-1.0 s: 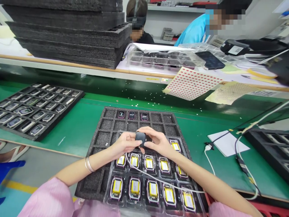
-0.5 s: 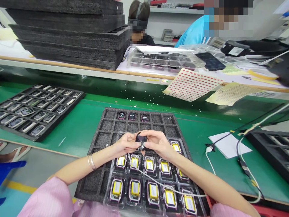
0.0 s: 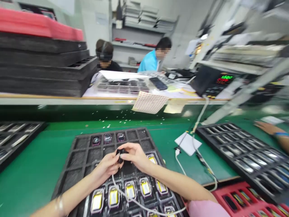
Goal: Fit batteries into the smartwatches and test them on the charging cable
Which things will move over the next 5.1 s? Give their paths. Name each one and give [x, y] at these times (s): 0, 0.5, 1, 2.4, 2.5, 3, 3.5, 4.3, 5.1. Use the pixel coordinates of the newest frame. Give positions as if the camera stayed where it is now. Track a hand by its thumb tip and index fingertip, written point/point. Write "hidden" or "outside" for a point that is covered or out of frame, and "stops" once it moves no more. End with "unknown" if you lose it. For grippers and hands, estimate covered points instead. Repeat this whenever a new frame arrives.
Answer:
black smartwatch: [121, 154] [131, 144] [128, 145] [125, 140] [123, 139] [128, 145] [164, 137] [166, 141] [166, 141]
white charging cable: [151, 210] [158, 188] [146, 178] [148, 181] [148, 181] [151, 186] [161, 190] outside [192, 180]
purple smartwatch with battery: [105, 189] [105, 189] [105, 189] [105, 189] [105, 189] [105, 189] [105, 189] hidden [101, 180]
left hand: [121, 155]/[122, 158] [131, 146]/[132, 149] [128, 147]/[130, 149] [125, 140]/[127, 145] [125, 140]/[126, 144] [130, 152]/[129, 148] [128, 149]/[126, 151] [138, 174]/[148, 166] [103, 186]/[116, 181]
right hand: [122, 156]/[119, 148] [133, 149]/[130, 141] [130, 149]/[127, 142] [127, 143]/[122, 133] [125, 146]/[122, 134] [127, 150]/[124, 139] [161, 138]/[163, 134] [170, 156]/[162, 153] [160, 159]/[152, 154]

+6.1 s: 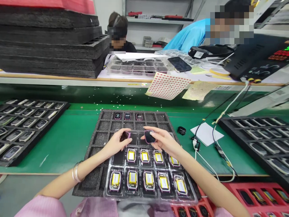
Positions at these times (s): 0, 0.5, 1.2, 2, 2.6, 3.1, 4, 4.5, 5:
purple smartwatch with battery: [149, 137] [142, 141] [140, 143] [148, 119] stops
purple smartwatch with battery: [126, 136] [128, 142] [130, 143] [130, 144] [129, 143] [106, 114] stops
purple smartwatch with battery: [131, 156] [131, 156] [131, 156] [131, 156] [131, 156] [130, 156] [132, 150] [137, 140] [134, 140]
purple smartwatch with battery: [116, 180] [116, 180] [116, 180] [116, 180] [116, 180] [116, 180] [119, 179] [118, 178] [117, 171]
left hand: [132, 139]/[132, 130] [132, 145]/[134, 134] [133, 146]/[134, 135] [133, 147]/[135, 135] [132, 146]/[133, 134] [109, 115]/[106, 108] [115, 185]/[116, 189] [110, 185]/[117, 188] [122, 179]/[125, 171]
right hand: [151, 132]/[145, 127] [145, 138]/[140, 134] [142, 141]/[137, 137] [147, 121]/[144, 115] [148, 119]/[147, 113] [135, 160]/[129, 161] [132, 142]/[128, 146] [135, 139]/[134, 137] [137, 139]/[132, 132]

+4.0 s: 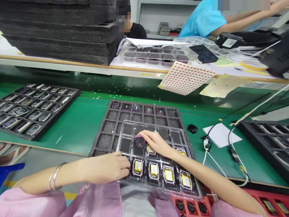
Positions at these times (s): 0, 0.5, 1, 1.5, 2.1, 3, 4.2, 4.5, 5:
purple smartwatch with battery: [140, 142] [146, 133] [143, 132] [147, 130] [148, 130] [147, 134] [146, 137] stops
purple smartwatch with battery: [126, 166] [125, 165] [124, 159] [135, 132] [129, 133] [132, 132] [134, 137] stops
left hand: [123, 170]/[123, 174] [118, 169]/[124, 173] [130, 166]/[133, 160] [139, 131]/[143, 133] [134, 133]/[131, 128] [138, 134]/[139, 132] [137, 139]/[139, 137] stops
right hand: [141, 133]/[136, 137] [145, 131]/[143, 129] [147, 131]/[142, 124] [151, 129]/[146, 123] [151, 128]/[146, 122] [149, 132]/[144, 128] [148, 133]/[142, 130] stops

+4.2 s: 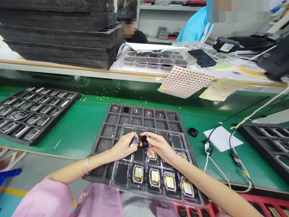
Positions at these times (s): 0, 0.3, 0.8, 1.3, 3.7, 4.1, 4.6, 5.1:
purple smartwatch with battery: [145, 142] [145, 142] [145, 142] [145, 142] [143, 138] [145, 143] [171, 115] [172, 116]
purple smartwatch with battery: [134, 142] [134, 141] [134, 141] [134, 142] [134, 138] [134, 142] [115, 115] [113, 117]
left hand: [136, 144]/[138, 142] [137, 144]/[138, 142] [137, 143]/[139, 141] [137, 143]/[138, 141] [138, 144]/[139, 137] [136, 145]/[140, 142] [119, 119]/[117, 109] [116, 120]/[115, 114]
right hand: [147, 138]/[142, 135] [147, 139]/[141, 135] [147, 139]/[141, 135] [147, 139]/[141, 135] [143, 138]/[140, 133] [145, 140]/[140, 135] [172, 114]/[168, 112] [171, 113]/[171, 112]

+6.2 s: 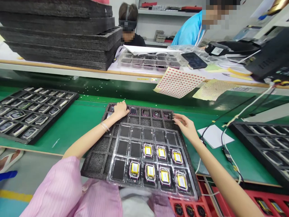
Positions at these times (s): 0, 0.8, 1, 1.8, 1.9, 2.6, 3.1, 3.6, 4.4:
purple smartwatch with battery: [148, 151] [148, 151] [149, 151] [149, 151] [149, 149] [141, 141] [144, 143] stops
purple smartwatch with battery: [162, 153] [162, 153] [162, 153] [171, 140] [172, 138] [158, 139] [154, 142] stops
left hand: [128, 110]/[124, 105] [140, 135]/[142, 135] [148, 153]/[150, 154] [155, 156]/[152, 156] [157, 150]/[155, 152] [150, 145]/[148, 137] [146, 146]/[150, 139] stops
right hand: [174, 119]/[173, 115] [171, 159]/[160, 159] [168, 157]/[157, 154] [177, 135]/[168, 136] [177, 131]/[168, 133] [164, 140]/[155, 128] [157, 140]/[150, 135] [156, 140]/[150, 135] [155, 141]/[149, 136]

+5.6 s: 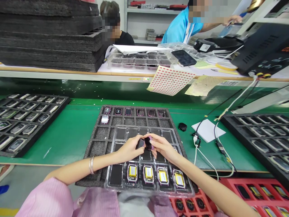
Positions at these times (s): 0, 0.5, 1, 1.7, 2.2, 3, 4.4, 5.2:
purple smartwatch with battery: [140, 143] [140, 144] [140, 144] [137, 147] [136, 147] [142, 143] [119, 121] [118, 122]
purple smartwatch with battery: [148, 143] [148, 143] [148, 143] [151, 147] [151, 149] [149, 143] [130, 122] [130, 122]
left hand: [143, 148]/[148, 140] [143, 148]/[147, 140] [143, 148]/[148, 140] [142, 151]/[143, 141] [143, 152]/[141, 141] [145, 147]/[149, 139] [124, 121]/[125, 121] [107, 119]/[107, 113]
right hand: [150, 141]/[144, 136] [150, 141]/[144, 137] [150, 141]/[144, 137] [151, 149]/[144, 142] [150, 150]/[144, 144] [150, 141]/[143, 136] [145, 124]/[144, 122] [182, 152]/[180, 144]

